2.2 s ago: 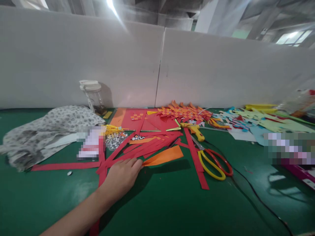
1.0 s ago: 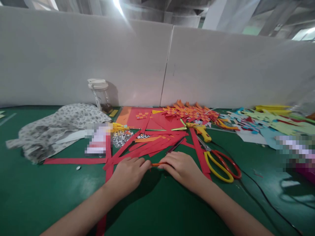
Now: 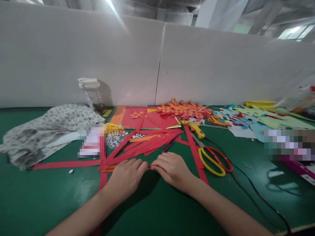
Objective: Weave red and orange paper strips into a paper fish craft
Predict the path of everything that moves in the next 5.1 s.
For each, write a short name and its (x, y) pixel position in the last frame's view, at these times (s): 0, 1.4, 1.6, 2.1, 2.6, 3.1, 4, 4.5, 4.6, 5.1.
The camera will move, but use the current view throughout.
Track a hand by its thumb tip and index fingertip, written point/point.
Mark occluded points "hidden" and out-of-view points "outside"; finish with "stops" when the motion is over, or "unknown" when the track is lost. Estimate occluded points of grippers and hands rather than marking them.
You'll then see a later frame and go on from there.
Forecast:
folded orange paper strip: (144, 167) (141, 163) (141, 162) (148, 166) (151, 168) (149, 170) (146, 169) (148, 169) (150, 166) (147, 158)
left hand: (141, 168)/(143, 171) (140, 161)/(139, 159) (140, 162)/(139, 162) (141, 166)/(146, 164) (141, 171)/(146, 169) (135, 177)/(139, 177) (138, 167)/(133, 170) (141, 174)/(143, 171) (141, 169)/(143, 170) (129, 159)/(133, 162)
right hand: (151, 166)/(152, 168) (157, 161)/(155, 156) (162, 157)/(156, 157) (160, 164)/(158, 164) (161, 173)/(162, 169) (162, 173)/(166, 173) (161, 166)/(165, 169) (163, 166)/(163, 167) (165, 163)/(162, 162) (169, 153)/(169, 153)

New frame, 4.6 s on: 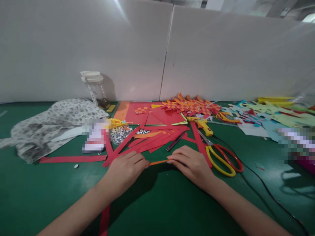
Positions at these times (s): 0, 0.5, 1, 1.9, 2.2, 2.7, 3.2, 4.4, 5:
folded orange paper strip: (155, 163) (152, 155) (153, 162) (155, 163) (157, 164) (154, 162) (152, 162) (151, 163) (151, 160)
left hand: (145, 166)/(147, 166) (133, 155)/(137, 158) (139, 161)/(141, 162) (147, 168)/(150, 161) (148, 168)/(149, 167) (145, 161)/(141, 163) (141, 164)/(141, 167) (142, 164)/(143, 166) (140, 160)/(146, 161)
right hand: (170, 160)/(167, 159) (175, 150)/(175, 150) (168, 162)/(169, 161) (173, 162)/(165, 155) (171, 165)/(166, 165) (167, 158)/(166, 160) (167, 160)/(169, 161) (167, 161)/(162, 162) (166, 164)/(162, 163)

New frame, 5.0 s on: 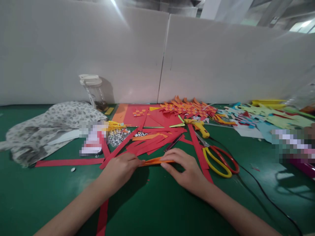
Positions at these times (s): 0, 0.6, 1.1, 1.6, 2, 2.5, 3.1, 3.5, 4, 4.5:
folded orange paper strip: (150, 162) (149, 163) (155, 164) (157, 157) (159, 162) (161, 163) (162, 163) (158, 158) (151, 163) (151, 168)
left hand: (138, 163)/(145, 164) (138, 163)/(144, 164) (141, 166)/(146, 167) (143, 161)/(141, 156) (146, 165)/(144, 165) (145, 163)/(147, 163) (142, 164)/(146, 167) (141, 162)/(141, 166) (142, 163)/(139, 166) (141, 168)/(143, 170)

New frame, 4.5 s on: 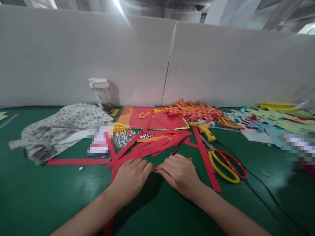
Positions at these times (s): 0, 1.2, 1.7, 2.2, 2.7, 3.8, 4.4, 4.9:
folded orange paper strip: (156, 169) (140, 167) (140, 168) (140, 168) (140, 167) (137, 168) stops
left hand: (146, 169)/(148, 171) (148, 167)/(144, 170) (151, 167)/(145, 171) (149, 170)/(146, 172) (151, 170)/(149, 173) (151, 169)/(148, 175) (152, 165)/(146, 170) (156, 170)/(149, 170)
right hand: (157, 167)/(161, 171) (157, 161)/(160, 164) unknown

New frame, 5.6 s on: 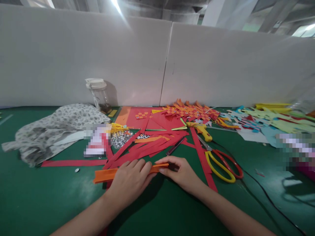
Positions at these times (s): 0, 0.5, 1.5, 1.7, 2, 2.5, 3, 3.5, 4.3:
folded orange paper strip: (132, 172) (134, 176) (130, 178) (129, 178) (130, 180) (129, 180) (128, 179) (127, 180) (131, 174)
left hand: (152, 172)/(148, 170) (145, 174)/(149, 173) (151, 171)/(145, 175) (149, 170)/(145, 174) (149, 172)/(145, 177) (145, 174)/(149, 173) (141, 174)/(152, 170) (141, 174)/(152, 171) (143, 172)/(147, 173)
right hand: (160, 170)/(155, 165) (160, 173)/(155, 169) (158, 171)/(155, 167) (159, 171)/(155, 164) (157, 169)/(158, 172) (158, 169)/(160, 172) (160, 169)/(160, 174) (159, 172)/(157, 175) (163, 168)/(153, 168)

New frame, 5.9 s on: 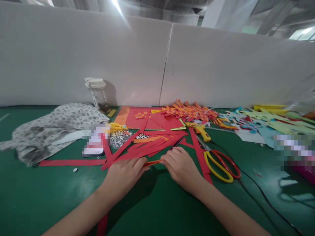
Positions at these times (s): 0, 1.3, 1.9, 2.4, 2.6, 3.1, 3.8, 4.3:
folded orange paper strip: (150, 163) (153, 159) (157, 148) (156, 148) (155, 151) (155, 152) (162, 159) (169, 162)
left hand: (145, 166)/(143, 163) (141, 161)/(141, 163) (135, 150)/(137, 148) (140, 154)/(137, 152) (138, 152)/(135, 151) (138, 153)/(134, 150) (148, 161)/(139, 160) (149, 164)/(148, 164)
right hand: (162, 160)/(162, 162) (164, 156)/(170, 160) (180, 142)/(180, 144) (179, 143)/(182, 147) (177, 146)/(181, 149) (174, 151)/(172, 148) (160, 165)/(163, 155) (161, 170)/(163, 167)

